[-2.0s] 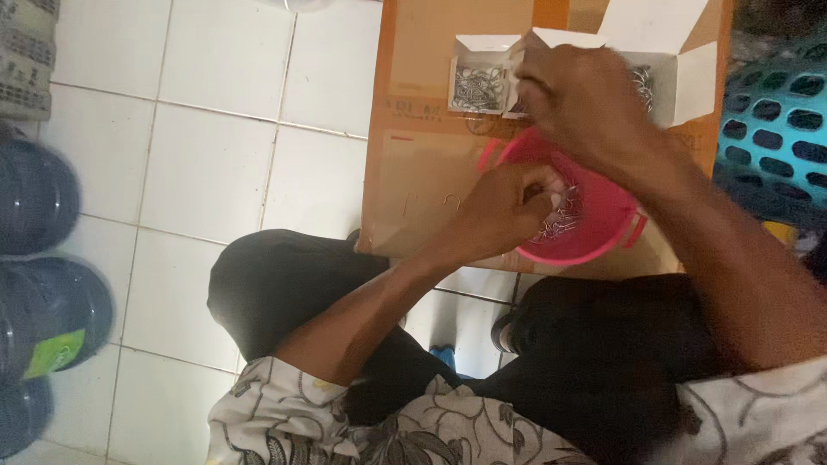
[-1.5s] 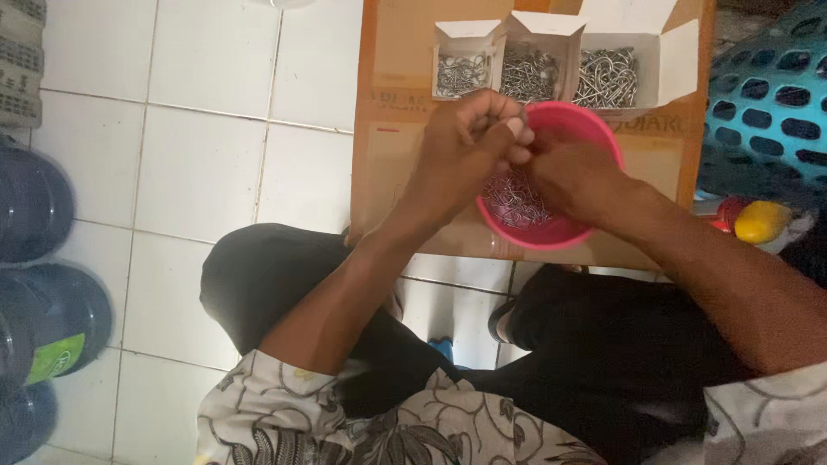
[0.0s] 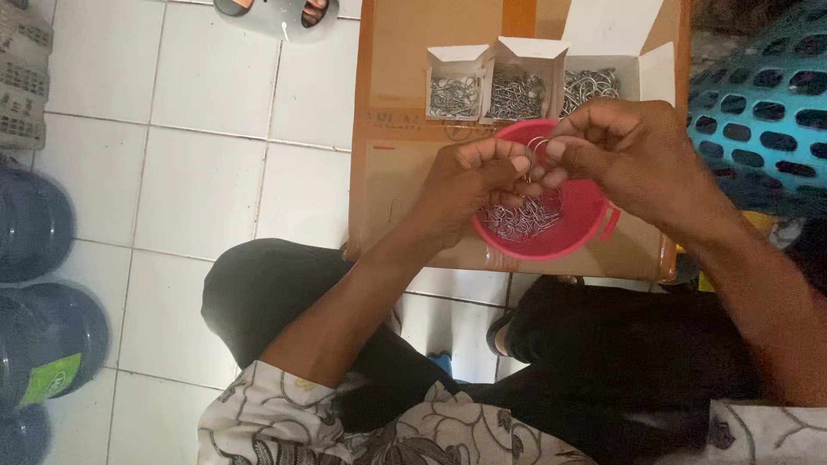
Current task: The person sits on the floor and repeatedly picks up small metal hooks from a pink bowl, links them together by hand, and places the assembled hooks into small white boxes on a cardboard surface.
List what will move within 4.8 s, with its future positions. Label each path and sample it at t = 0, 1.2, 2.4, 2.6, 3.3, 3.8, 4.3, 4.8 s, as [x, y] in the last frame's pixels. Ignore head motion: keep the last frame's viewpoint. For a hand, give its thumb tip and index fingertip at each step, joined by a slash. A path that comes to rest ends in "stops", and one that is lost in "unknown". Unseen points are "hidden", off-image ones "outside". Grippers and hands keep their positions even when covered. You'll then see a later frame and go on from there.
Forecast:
large silver fish hook: [531, 152] [484, 115] [518, 151] [521, 152] [519, 147] [479, 113] [468, 106] [486, 124]
silver fish hook: hidden hidden [534, 161] [535, 135] [528, 133] [533, 92] hidden hidden
left hand: [527, 161]/[533, 164] [475, 115]/[483, 113] [510, 149]/[517, 149] [518, 154]/[521, 147] [517, 154]/[521, 146] [473, 114]/[477, 112] [460, 107]/[465, 104] [478, 125]/[483, 118]
right hand: [549, 149]/[547, 153] [557, 107]/[558, 117] [543, 166]/[538, 172] [545, 143]/[540, 145] [535, 138]/[534, 140] [539, 98]/[539, 108] [535, 97]/[521, 83] [502, 200]/[501, 184]

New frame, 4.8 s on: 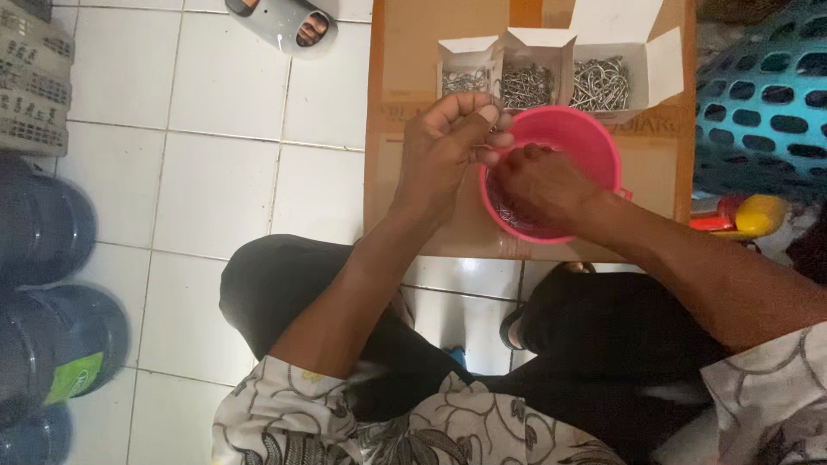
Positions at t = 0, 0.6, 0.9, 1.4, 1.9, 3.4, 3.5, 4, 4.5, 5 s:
large silver fish hook: [499, 111] [516, 125] [541, 138] [546, 158] [543, 160] [486, 114] [485, 112] [478, 104] [495, 114] [500, 118]
silver fish hook: hidden [543, 160] [557, 151] [558, 146] [554, 148] [577, 83] [566, 75] hidden hidden hidden
left hand: [491, 112]/[495, 106] [509, 130]/[517, 128] [537, 147]/[540, 150] [540, 162]/[546, 163] [537, 164]/[540, 166] [482, 115]/[487, 111] [479, 114]/[481, 109] [472, 105]/[476, 101] [489, 117]/[495, 111] [494, 122]/[500, 118]
right hand: [513, 192]/[512, 177] [561, 167]/[558, 177] [569, 161]/[561, 154] [571, 147]/[577, 119] [567, 148]/[566, 116] [589, 90]/[581, 77] [576, 88]/[570, 67] [555, 102]/[551, 108] [516, 204]/[524, 200] [549, 168]/[550, 177]

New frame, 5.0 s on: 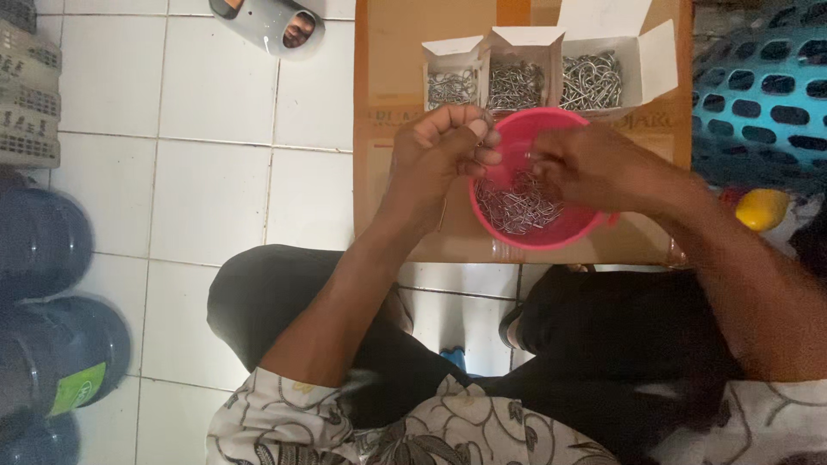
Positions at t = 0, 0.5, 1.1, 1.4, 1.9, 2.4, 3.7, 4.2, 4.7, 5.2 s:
large silver fish hook: [488, 123] [521, 150] [528, 158] [534, 160] [529, 156] [478, 113] [484, 113] [499, 134] [527, 137] [504, 125]
silver fish hook: [530, 158] [537, 167] [546, 148] [548, 150] [543, 148] [542, 83] hidden hidden hidden hidden
silver fish hook: hidden hidden hidden hidden hidden hidden hidden [530, 167] [533, 155] [536, 128]
left hand: [482, 127]/[488, 122] [513, 155]/[518, 157] [521, 165]/[527, 163] [529, 168]/[532, 173] [524, 161]/[528, 165] [473, 117]/[474, 107] [477, 125]/[483, 115] [495, 140]/[500, 139] [520, 150]/[522, 147] [504, 137]/[505, 131]
right hand: [542, 170]/[543, 179] [562, 169]/[550, 175] [561, 155]/[553, 155] [562, 151]/[562, 168] [559, 147]/[562, 164] [550, 90]/[558, 102] [515, 207]/[516, 200] [534, 178]/[537, 194] [523, 167]/[539, 177] [541, 135]/[546, 148]

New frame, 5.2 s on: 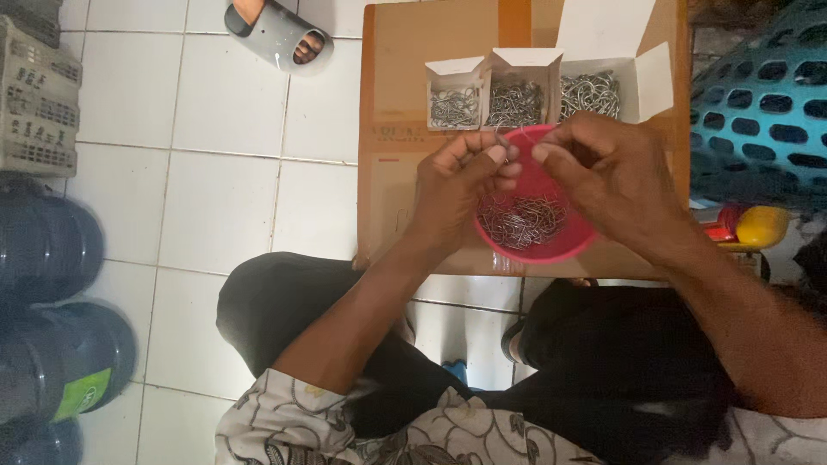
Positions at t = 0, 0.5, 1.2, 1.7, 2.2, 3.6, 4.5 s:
large silver fish hook: [503, 141] [495, 142] [399, 96] [437, 112] [458, 124] [531, 169] [524, 159]
silver fish hook: [534, 145] [505, 150] hidden hidden hidden hidden hidden
left hand: [503, 152]/[504, 147] [490, 143]/[491, 138] [401, 105]/[400, 101] [433, 116]/[434, 110] [458, 129]/[459, 124] [528, 182]/[534, 179] [523, 171]/[527, 170]
right hand: [538, 151]/[543, 163] [515, 140]/[516, 146] [484, 99]/[497, 99] [523, 198]/[534, 192] [544, 208]/[542, 211] [559, 166]/[548, 166] [566, 166]/[550, 159]

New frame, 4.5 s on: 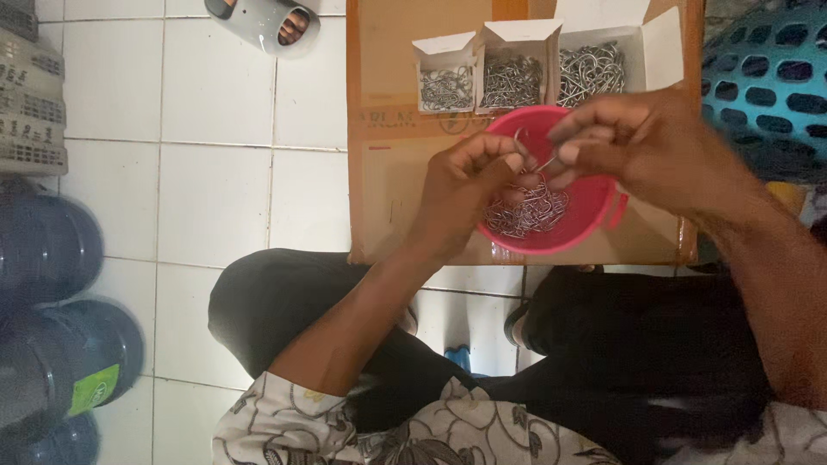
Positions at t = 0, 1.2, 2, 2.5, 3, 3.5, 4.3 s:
large silver fish hook: [519, 146] [500, 136] [356, 79] [393, 100] [446, 129] [475, 139] [503, 139]
silver fish hook: [544, 164] [513, 145] hidden hidden hidden hidden hidden
silver fish hook: hidden hidden hidden hidden hidden [510, 175] [531, 161]
left hand: [518, 160]/[523, 157] [501, 150]/[504, 143] [363, 93]/[365, 87] [397, 115]/[401, 106] [445, 137]/[450, 134] [472, 151]/[479, 147] [503, 154]/[506, 153]
right hand: [565, 153]/[548, 146] [522, 149]/[520, 145] [478, 89]/[483, 97] [528, 166]/[527, 174] [504, 170]/[506, 177] [525, 157]/[514, 147] [561, 157]/[557, 164]

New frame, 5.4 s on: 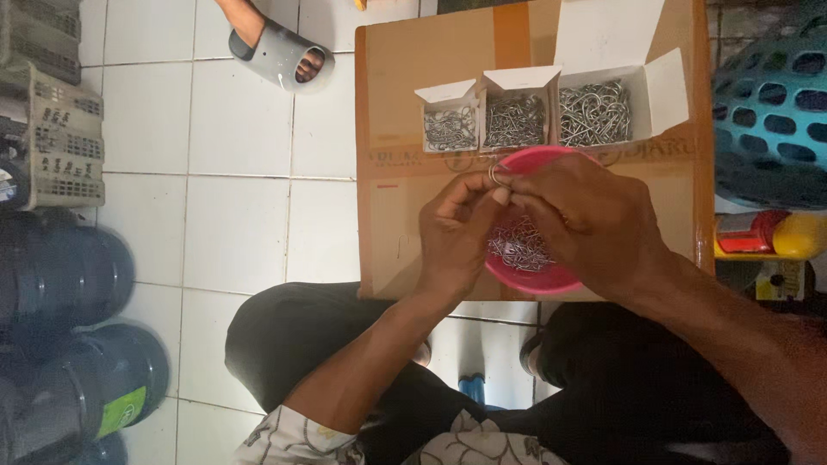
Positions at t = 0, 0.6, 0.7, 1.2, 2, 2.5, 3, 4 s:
large silver fish hook: [496, 178] [493, 178] [493, 177] [488, 169] [487, 168] [458, 161] [452, 165] [473, 171]
silver fish hook: [504, 181] [500, 181] [500, 180] [502, 180] [499, 171] [532, 120] hidden hidden
left hand: [502, 191]/[505, 185] [500, 191]/[504, 184] [497, 189]/[505, 184] [494, 182]/[501, 174] [490, 181]/[500, 174] [457, 168]/[469, 166] [451, 169]/[460, 162] [474, 179]/[486, 176]
right hand: [522, 194]/[510, 182] [520, 191]/[503, 175] [519, 190]/[503, 175] [517, 189]/[508, 174] [518, 180]/[517, 161] [544, 128]/[547, 121] [538, 237]/[533, 212] [560, 205]/[541, 205]

